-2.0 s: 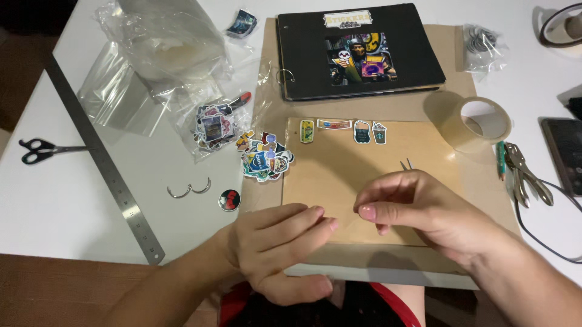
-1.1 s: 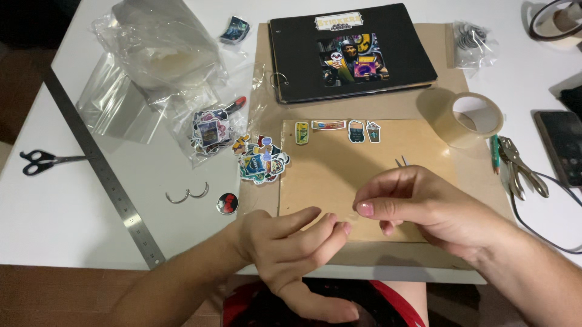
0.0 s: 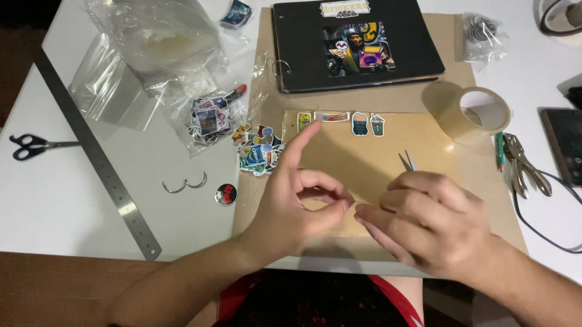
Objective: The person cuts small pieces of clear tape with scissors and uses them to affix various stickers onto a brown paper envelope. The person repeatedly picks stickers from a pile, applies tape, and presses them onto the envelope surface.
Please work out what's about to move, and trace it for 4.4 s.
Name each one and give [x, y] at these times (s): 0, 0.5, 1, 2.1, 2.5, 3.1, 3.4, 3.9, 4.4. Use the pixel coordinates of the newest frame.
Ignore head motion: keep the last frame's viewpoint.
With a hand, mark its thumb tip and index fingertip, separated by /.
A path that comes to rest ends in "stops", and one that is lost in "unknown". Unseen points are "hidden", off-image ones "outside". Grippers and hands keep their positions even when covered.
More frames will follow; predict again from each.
large black-handled scissors: [410, 165] [410, 165] [410, 165] [430, 198] [388, 245] [381, 243] [382, 245] [379, 252] [376, 251]
small piece of clear tape: [354, 205] [355, 205] [363, 197] [363, 188] [377, 191] [374, 189] [373, 189] hidden hidden
narrow strip of clear tape: [320, 115] [328, 116] [336, 117] hidden hidden hidden hidden hidden hidden
left hand: [351, 205]/[317, 121] [350, 206]/[325, 135] [357, 210]/[331, 135] [355, 191]/[323, 120] [366, 194]/[334, 126] [364, 193]/[334, 129] [364, 193]/[334, 131] [342, 192]/[320, 122] [337, 202]/[330, 140]
right hand: [363, 214]/[363, 208] [378, 215]/[362, 208] [387, 197]/[370, 198] [436, 227]/[434, 192] [361, 276]/[379, 244] [353, 267]/[368, 239] [353, 265]/[372, 245] [367, 297]/[366, 270] [394, 293]/[373, 282]

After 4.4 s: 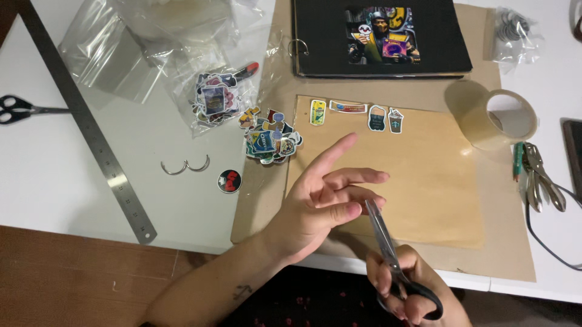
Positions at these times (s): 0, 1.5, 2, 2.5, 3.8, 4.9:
large black-handled scissors: [393, 262] [425, 182] stops
blue Oreo-style sticker: [261, 142] [254, 142] [273, 192] [291, 208] [340, 155] [313, 141]
left hand: [359, 208]/[354, 137] [209, 193]/[190, 142] [240, 201]/[232, 149] [281, 211]/[233, 155] [305, 172]/[265, 111] [301, 158]/[298, 101]
right hand: [412, 310]/[383, 291] [272, 157]/[271, 148] [291, 202]/[292, 205] [306, 226]/[309, 203] [345, 159]/[354, 148] [322, 141]/[335, 125]

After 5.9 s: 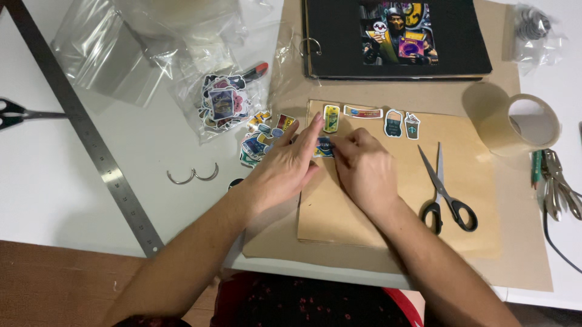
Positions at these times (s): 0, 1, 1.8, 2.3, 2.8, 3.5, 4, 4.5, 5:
long candy sticker with green ends: hidden hidden hidden hidden hidden [280, 145] [301, 193] [330, 231] [327, 233]
cartoon sticker with blue circles: [272, 151] [272, 151] [272, 151] [272, 151] [258, 134] [228, 165] [215, 178] stops
left hand: [312, 163]/[323, 112] [295, 274]/[274, 187] [275, 222]/[231, 168] [273, 156]/[277, 95] [269, 133]/[263, 67] [261, 180]/[250, 127] [292, 211]/[272, 153] [322, 227]/[313, 181] [328, 235]/[317, 193]
right hand: [338, 149]/[334, 148] [322, 239]/[323, 216] [319, 244]/[320, 239] [332, 227]/[339, 205] [306, 186]/[310, 145] [289, 162]/[285, 138] [322, 196]/[344, 161] [334, 254]/[336, 246] [341, 242]/[337, 247]

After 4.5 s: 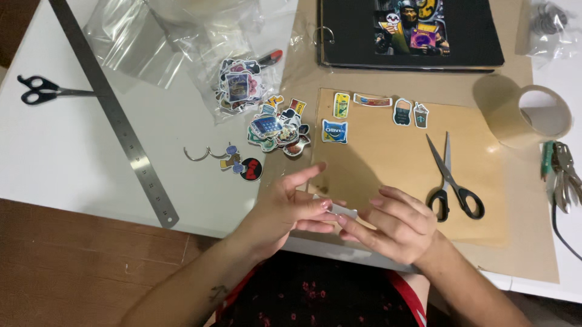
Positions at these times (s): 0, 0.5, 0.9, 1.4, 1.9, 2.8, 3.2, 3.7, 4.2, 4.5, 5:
long candy sticker with green ends: [338, 210] [336, 211] [341, 216] [348, 219] [379, 117] [369, 118] [382, 92] [370, 106] [369, 112] stops
narrow strip of clear tape: hidden hidden hidden hidden [360, 57] [365, 56] [365, 10] [343, 39] [373, 71] [374, 68] [375, 62]
left hand: [331, 203]/[324, 165] [336, 210]/[327, 177] [339, 224]/[323, 169] [347, 218]/[328, 167] [357, 142]/[359, 66] [359, 132]/[365, 61] [380, 97]/[362, 25] [351, 109]/[339, 48] [352, 133]/[370, 77] [352, 134]/[368, 81] [348, 130]/[372, 84]
right hand: [342, 231]/[344, 223] [349, 220]/[345, 224] [360, 229]/[358, 216] [356, 228]/[362, 211] [392, 120]/[392, 116] [383, 118]/[387, 104] [404, 86]/[423, 79] [383, 110]/[391, 105] [378, 118]/[382, 112] [378, 119]/[381, 113] [380, 123]/[377, 115]

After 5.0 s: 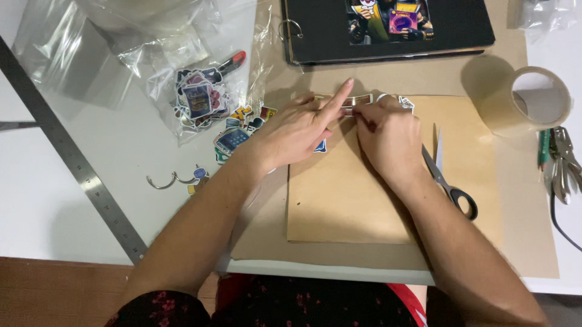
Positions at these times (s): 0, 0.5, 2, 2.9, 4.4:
large black-handled scissors: [441, 180] [441, 180] [441, 181] [468, 215] [468, 215]
narrow strip of clear tape: [345, 59] [343, 54] [290, 193] [367, 247] [387, 257]
left hand: [327, 131]/[347, 81] [318, 94]/[332, 60] [279, 206]/[279, 197] [360, 248]/[360, 253] [385, 301]/[387, 285]
right hand: [360, 120]/[357, 112] [352, 127]/[347, 122] [439, 196]/[453, 182] [381, 250]/[372, 244] [395, 254]/[398, 252]

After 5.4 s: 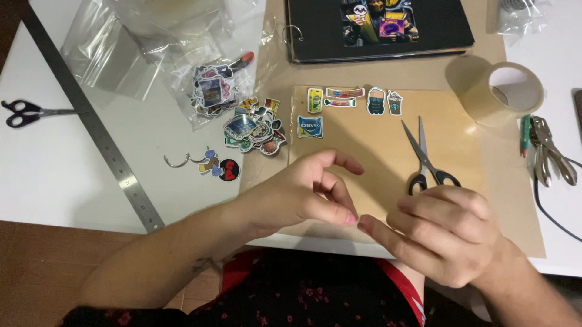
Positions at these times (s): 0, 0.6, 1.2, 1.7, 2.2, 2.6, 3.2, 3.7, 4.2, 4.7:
large black-handled scissors: [425, 161] [425, 161] [426, 162] [436, 176] [379, 231] [376, 232] [379, 236] [372, 240] [445, 173] [387, 126]
narrow strip of clear tape: [357, 221] [369, 205] [363, 197] [364, 180] [366, 171] [362, 171] [364, 174] hidden hidden hidden
left hand: [353, 220]/[362, 177] [362, 221]/[365, 196] [359, 200]/[363, 190] [356, 185]/[359, 180] [358, 176]/[363, 172] [356, 177]/[361, 173] [338, 167]/[353, 158] [350, 189]/[360, 169] [270, 191]/[266, 174] [238, 188]/[236, 167]
right hand: [369, 221]/[371, 223] [378, 215]/[379, 207] [426, 195]/[431, 172] [423, 207]/[427, 175] [353, 260]/[367, 239] [356, 260]/[371, 229] [353, 262]/[368, 248] [379, 289]/[379, 277] [455, 194]/[456, 175] [276, 103]/[275, 102]

